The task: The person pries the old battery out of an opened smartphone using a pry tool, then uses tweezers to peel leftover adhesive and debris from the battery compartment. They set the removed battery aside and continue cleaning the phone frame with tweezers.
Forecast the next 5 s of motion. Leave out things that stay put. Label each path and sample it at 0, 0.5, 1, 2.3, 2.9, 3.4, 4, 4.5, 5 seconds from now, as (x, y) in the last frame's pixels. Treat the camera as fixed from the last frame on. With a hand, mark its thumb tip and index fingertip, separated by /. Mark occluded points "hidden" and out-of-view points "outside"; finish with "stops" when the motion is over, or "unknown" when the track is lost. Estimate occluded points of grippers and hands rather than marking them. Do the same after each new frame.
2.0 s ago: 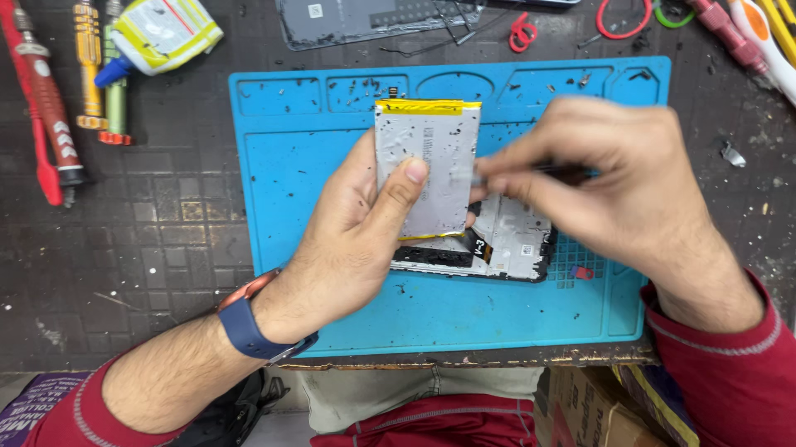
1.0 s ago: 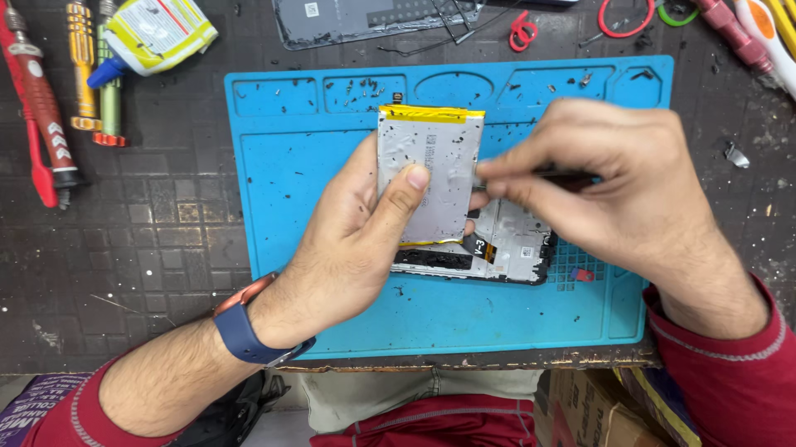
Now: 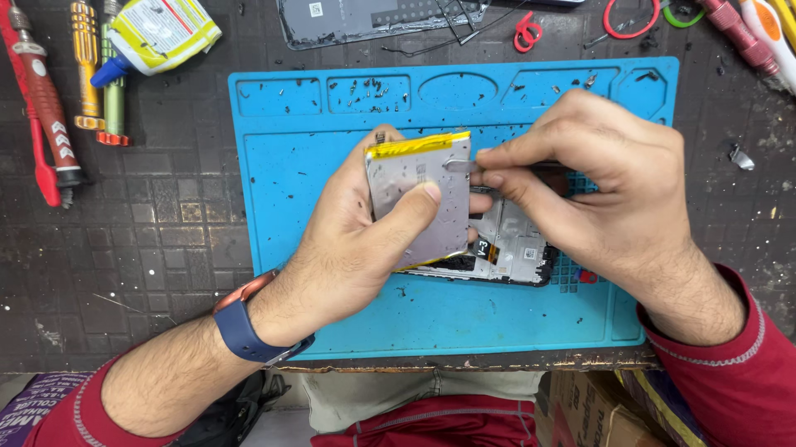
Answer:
silver phone battery with yellow tape: (419, 200) (421, 211) (419, 213) (421, 213) (413, 207) (412, 208) (430, 214) (448, 173) (422, 189)
metal tweezers with flat prying end: (522, 168) (525, 177) (525, 179) (523, 193) (529, 185) (537, 164) (551, 169) (664, 91) (541, 159)
left hand: (429, 183)/(441, 152) (434, 187)/(468, 170) (433, 188)/(461, 175) (433, 189)/(460, 173) (422, 179)/(452, 160) (419, 179)/(455, 155) (445, 214)/(438, 157) (430, 194)/(421, 126) (409, 162)/(446, 127)
right hand: (498, 173)/(495, 156) (497, 184)/(493, 164) (503, 185)/(494, 167) (493, 204)/(485, 184) (502, 196)/(503, 180) (513, 167)/(516, 153) (517, 178)/(530, 163) (618, 100)/(658, 79) (513, 158)/(515, 138)

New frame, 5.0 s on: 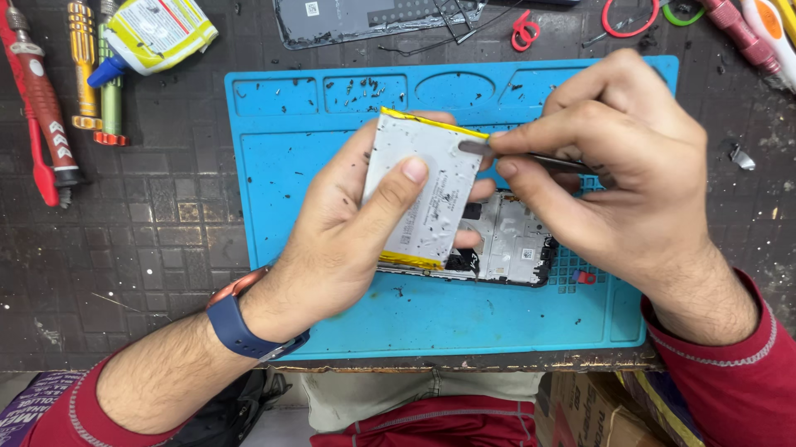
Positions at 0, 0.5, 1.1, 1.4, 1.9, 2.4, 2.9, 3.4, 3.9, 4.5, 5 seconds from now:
silver phone battery with yellow tape: (422, 189) (422, 186) (425, 186) (423, 185) (416, 175) stops
metal tweezers with flat prying end: (541, 159) (522, 178) (528, 170) (527, 171) (519, 178) (516, 188) (526, 171) (520, 182) (501, 226) (502, 219) (495, 236)
left hand: (408, 162)/(445, 127) (415, 159)/(450, 142) (414, 163)/(450, 142) (416, 161)/(450, 140) (406, 148)/(441, 128) (406, 148)/(441, 129) (407, 147)/(441, 127) (407, 147)/(439, 126) (404, 141)/(439, 117) (404, 144)/(436, 123) (400, 148)/(431, 123)
right hand: (513, 158)/(515, 137) (492, 181)/(494, 167) (495, 169)/(499, 162) (491, 174)/(495, 168) (496, 178)/(500, 166) (489, 190)/(492, 177) (498, 172)/(503, 163) (492, 184)/(490, 170) (474, 233)/(462, 220) (479, 224)/(467, 203) (464, 236)/(456, 220)

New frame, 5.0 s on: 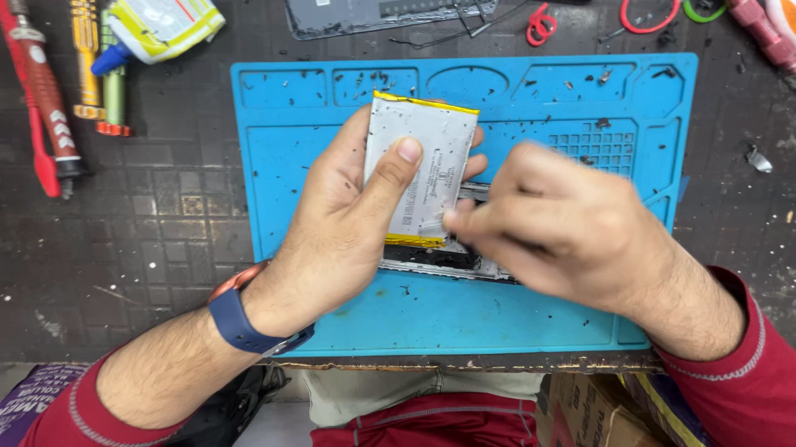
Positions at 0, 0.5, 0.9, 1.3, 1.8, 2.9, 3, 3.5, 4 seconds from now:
metal tweezers with flat prying end: (501, 235) (512, 216) (521, 217) (511, 238) (513, 221) (521, 215) (513, 223) (509, 233) (515, 234)
left hand: (407, 143)/(439, 118) (410, 142)/(440, 118) (408, 141)/(441, 118) (414, 141)/(446, 121) (415, 142)/(448, 122) (416, 151)/(445, 128) (418, 150)/(446, 130) (414, 146)/(446, 125) (377, 120)/(426, 110)
right hand: (469, 234)/(462, 218) (481, 225)/(465, 205) (489, 233)/(470, 212) (472, 236)/(466, 225) (483, 214)/(465, 196) (481, 213)/(471, 198) (491, 224)/(471, 207) (465, 229)/(467, 223) (475, 233)/(475, 218)

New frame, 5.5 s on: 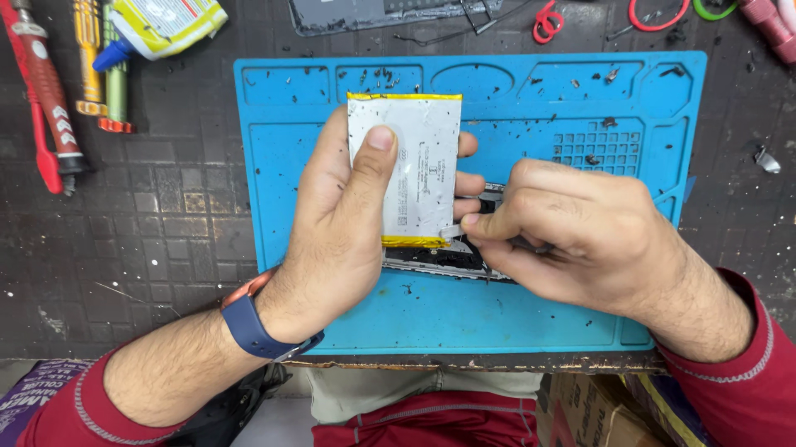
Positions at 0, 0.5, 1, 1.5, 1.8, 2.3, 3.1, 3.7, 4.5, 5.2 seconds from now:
silver phone battery with yellow tape: (403, 169) (400, 161) (396, 155) (401, 161) (400, 160) (397, 159) (398, 158) (410, 163) (417, 165) (451, 223)
metal tweezers with flat prying end: (519, 238) (517, 226) (502, 245) (516, 233) (515, 233) (517, 238) (520, 227) (544, 197) (553, 205) (584, 127)
left hand: (375, 127)/(417, 119) (370, 123)/(415, 107) (365, 112)/(405, 99) (370, 116)/(416, 105) (372, 117)/(414, 108) (369, 116)/(414, 105) (374, 118)/(412, 104) (374, 137)/(405, 114) (387, 144)/(416, 120) (456, 187)/(463, 170)
right hand: (476, 239)/(500, 233) (475, 225)/(490, 215) (460, 243)/(479, 241) (473, 231)/(490, 219) (473, 228)/(491, 219) (472, 227)/(497, 224) (473, 227)/(493, 224) (499, 211)/(506, 172) (516, 182)/(522, 173) (578, 124)/(563, 113)

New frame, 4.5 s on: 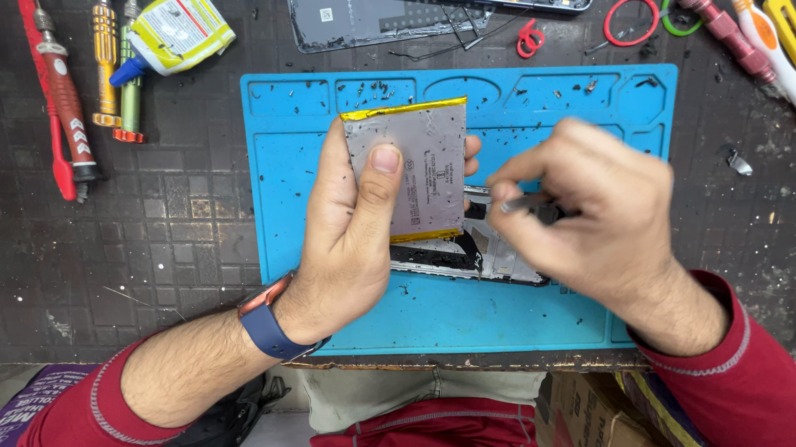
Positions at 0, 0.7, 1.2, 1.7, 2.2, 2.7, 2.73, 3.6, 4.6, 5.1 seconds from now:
silver phone battery with yellow tape: (410, 171) (443, 226) (437, 233) (435, 234) (434, 235) (433, 234) (433, 236) (450, 237) (450, 221) (496, 227)
metal tweezers with flat prying end: (541, 209) (572, 139) (556, 195) (550, 219) (545, 212) (543, 202) (543, 200) (547, 196) (556, 191) (573, 233)
left hand: (381, 151)/(409, 129) (447, 191)/(455, 176) (459, 217)/(470, 187) (460, 215)/(463, 183) (459, 213)/(461, 184) (457, 216)/(460, 185) (456, 216)/(460, 184) (458, 240)/(474, 171) (449, 243)/(466, 156) (448, 259)/(492, 192)
right hand: (505, 188)/(510, 179) (562, 132)/(547, 121) (514, 197)/(505, 176) (519, 226)/(499, 206) (510, 216)/(497, 199) (503, 206)/(497, 187) (501, 199)/(497, 182) (501, 187)/(522, 180) (509, 184)/(524, 168) (515, 202)/(540, 194)

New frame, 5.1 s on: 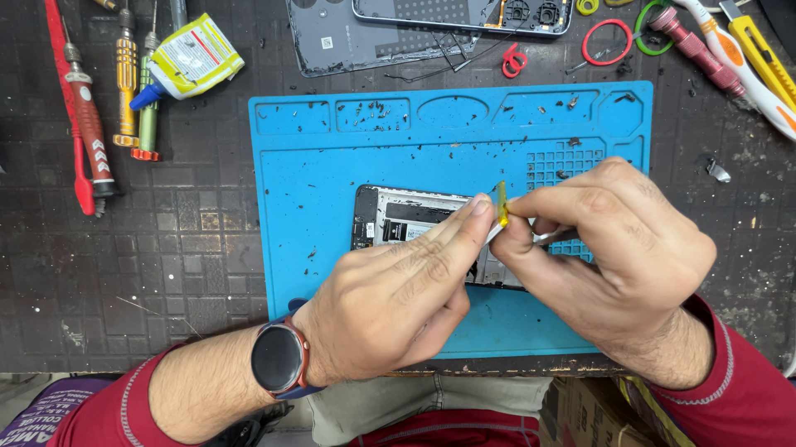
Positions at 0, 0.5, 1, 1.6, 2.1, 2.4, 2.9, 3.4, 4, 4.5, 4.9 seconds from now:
silver phone battery with yellow tape: (490, 235) (497, 235) (452, 207) (430, 193) (461, 190) (459, 172) (452, 165) (448, 164) (388, 115) (413, 131) (415, 140)
metal tweezers with flat prying end: (555, 235) (555, 251) (594, 183) (709, 97) stops
white and orange toothbrush: (741, 70) (741, 70) (741, 70) (712, 39) (740, 7) (556, 143) (525, 178) (569, 116) (497, 188) (541, 157) (500, 186)
left hand: (446, 267)/(484, 201) (446, 271)/(483, 201) (418, 231)/(425, 167) (394, 186)/(422, 164) (434, 224)/(442, 155) (439, 219)/(447, 133) (430, 222)/(427, 132) (430, 218)/(425, 142) (348, 151)/(363, 114) (369, 170)/(386, 117) (370, 175)/(390, 129)
right hand: (508, 211)/(530, 203) (516, 201)/(533, 201) (582, 174)/(584, 174) (742, 51)/(746, 33) (756, 41)/(749, 36) (578, 158)/(567, 137) (517, 173)/(484, 157) (550, 145)/(526, 111) (508, 205)/(488, 189) (514, 172)/(514, 170) (515, 176)/(505, 171)

